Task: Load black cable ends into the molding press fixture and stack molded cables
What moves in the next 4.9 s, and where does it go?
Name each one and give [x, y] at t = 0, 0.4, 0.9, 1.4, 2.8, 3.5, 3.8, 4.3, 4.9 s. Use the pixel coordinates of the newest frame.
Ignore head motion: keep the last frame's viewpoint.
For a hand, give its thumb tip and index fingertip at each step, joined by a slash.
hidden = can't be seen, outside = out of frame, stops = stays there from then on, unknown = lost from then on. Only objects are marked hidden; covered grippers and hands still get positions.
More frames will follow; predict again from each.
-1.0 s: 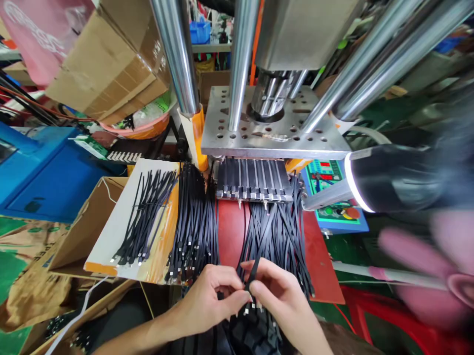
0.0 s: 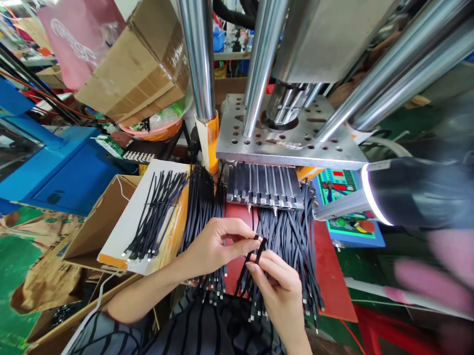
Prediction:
pair of flat black cables: [252, 258] [246, 255] [250, 186] [253, 184] hidden hidden hidden hidden hidden
pair of flat black cables: hidden hidden hidden hidden hidden hidden [238, 270] [260, 270] [261, 263]
left hand: [262, 243]/[261, 248] [259, 233]/[257, 238] [244, 168]/[245, 164] [248, 203]/[254, 195] [213, 214]/[205, 217] [203, 221]/[200, 228] [237, 249]/[235, 266] [252, 298]/[246, 308] [265, 241]/[266, 246]
right hand: [249, 262]/[243, 268] [238, 259]/[243, 276] [261, 191]/[275, 206] [252, 169]/[256, 178] [264, 240]/[273, 243] [290, 253]/[287, 260] [259, 281]/[261, 302] [259, 264]/[260, 283] [263, 266]/[253, 258]

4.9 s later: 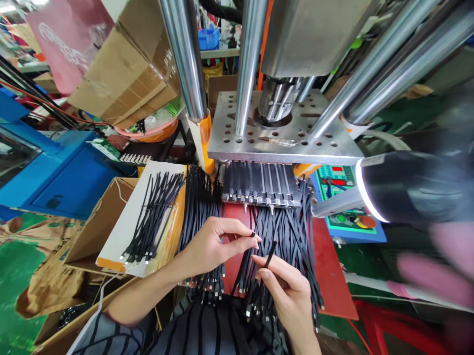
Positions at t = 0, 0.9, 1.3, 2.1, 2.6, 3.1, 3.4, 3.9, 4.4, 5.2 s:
pair of flat black cables: [256, 264] [246, 245] [267, 186] [270, 183] hidden hidden hidden hidden hidden hidden
pair of flat black cables: hidden hidden hidden hidden hidden hidden hidden [245, 269] [254, 282] [250, 270]
left hand: [258, 241]/[260, 246] [265, 211]/[259, 218] [260, 168]/[258, 168] [270, 219]/[272, 196] [272, 180]/[266, 169] [228, 208]/[221, 211] [205, 226]/[200, 235] [249, 262]/[248, 280] [245, 322]/[228, 333] [264, 252]/[266, 256]
right hand: [258, 266]/[248, 259] [237, 259]/[243, 275] [272, 197]/[287, 211] [272, 174]/[272, 177] [276, 169]/[266, 163] [274, 227]/[276, 227] [263, 256]/[267, 264] [252, 291]/[253, 306] [254, 264]/[256, 284] [252, 262]/[242, 265]

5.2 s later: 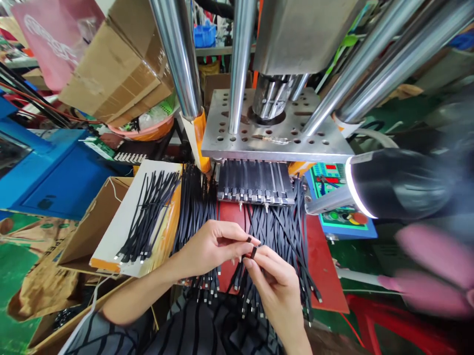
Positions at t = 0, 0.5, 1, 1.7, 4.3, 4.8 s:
pair of flat black cables: [244, 266] [246, 263] [278, 182] [283, 183] hidden hidden
left hand: [256, 249]/[259, 253] [268, 245]/[261, 246] [262, 163]/[259, 169] [281, 215]/[283, 196] unknown
right hand: [246, 258]/[236, 262] [249, 249]/[255, 270] [284, 202]/[303, 216] [279, 173]/[278, 174] [295, 298]/[296, 306] [296, 304]/[298, 310]

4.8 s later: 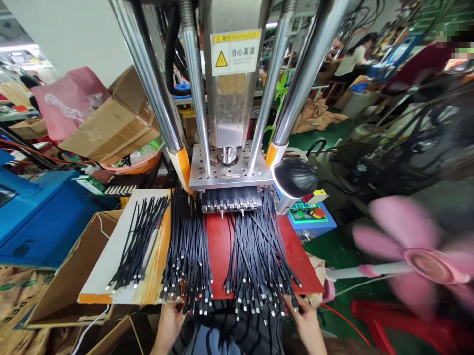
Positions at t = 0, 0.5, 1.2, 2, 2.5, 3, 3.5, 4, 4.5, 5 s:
left hand: [196, 298]/[196, 308] [216, 348]/[223, 329] [253, 292]/[250, 269] [254, 287]/[251, 269] [259, 291]/[254, 271] [258, 293]/[253, 272] [256, 291]/[252, 271] [256, 293]/[253, 272] [259, 296]/[255, 272] [258, 296]/[254, 273]
right hand: [285, 299]/[289, 307] [324, 290]/[338, 321] outside outside outside outside outside outside outside outside

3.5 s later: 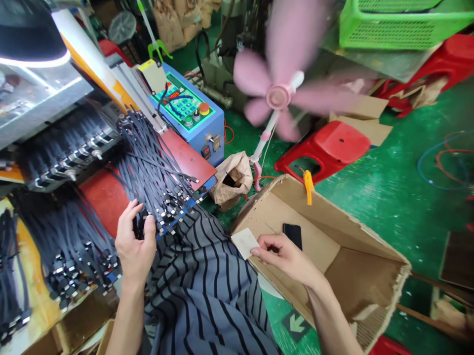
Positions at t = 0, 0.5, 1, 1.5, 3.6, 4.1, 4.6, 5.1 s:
small white card: [245, 243] [266, 219] [274, 203] [274, 203] hidden hidden hidden hidden
bunch of molded black cables: [67, 146] [67, 146] [67, 146] [67, 146] [67, 146] [67, 146] [20, 171] outside
right hand: [249, 251]/[264, 262] [263, 223]/[266, 231] [291, 239]/[295, 239] [281, 234]/[292, 232] [112, 137]/[137, 136] [70, 125]/[74, 121] unknown

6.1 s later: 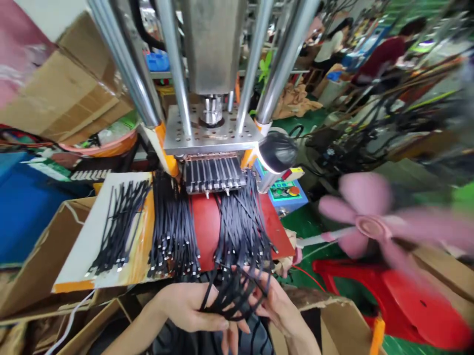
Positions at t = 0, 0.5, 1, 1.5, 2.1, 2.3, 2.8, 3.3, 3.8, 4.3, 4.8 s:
bunch of molded black cables: [234, 294] [132, 223] [106, 224] hidden hidden hidden hidden hidden hidden hidden hidden
pair of flat black cables: hidden hidden hidden [186, 255] [208, 250] [214, 243] [204, 229] [204, 230] [196, 217] [190, 175] [193, 176]
left hand: [234, 321]/[249, 343] [128, 263]/[142, 257] [110, 272]/[106, 263] [190, 248]/[199, 262] [212, 237]/[220, 256] [220, 262]/[221, 279] [206, 204]/[210, 211] [206, 210]/[207, 219] [199, 178]/[198, 182] [187, 177]/[189, 167] [195, 194]/[198, 184]
right hand: [265, 289]/[243, 273] [121, 218]/[135, 220] [191, 245]/[195, 246] [204, 266]/[212, 270] [213, 259]/[221, 268] [211, 234]/[213, 244] [205, 240]/[209, 253] [204, 230]/[207, 242] [193, 244]/[204, 255] [188, 165]/[199, 174] [189, 163]/[195, 168]

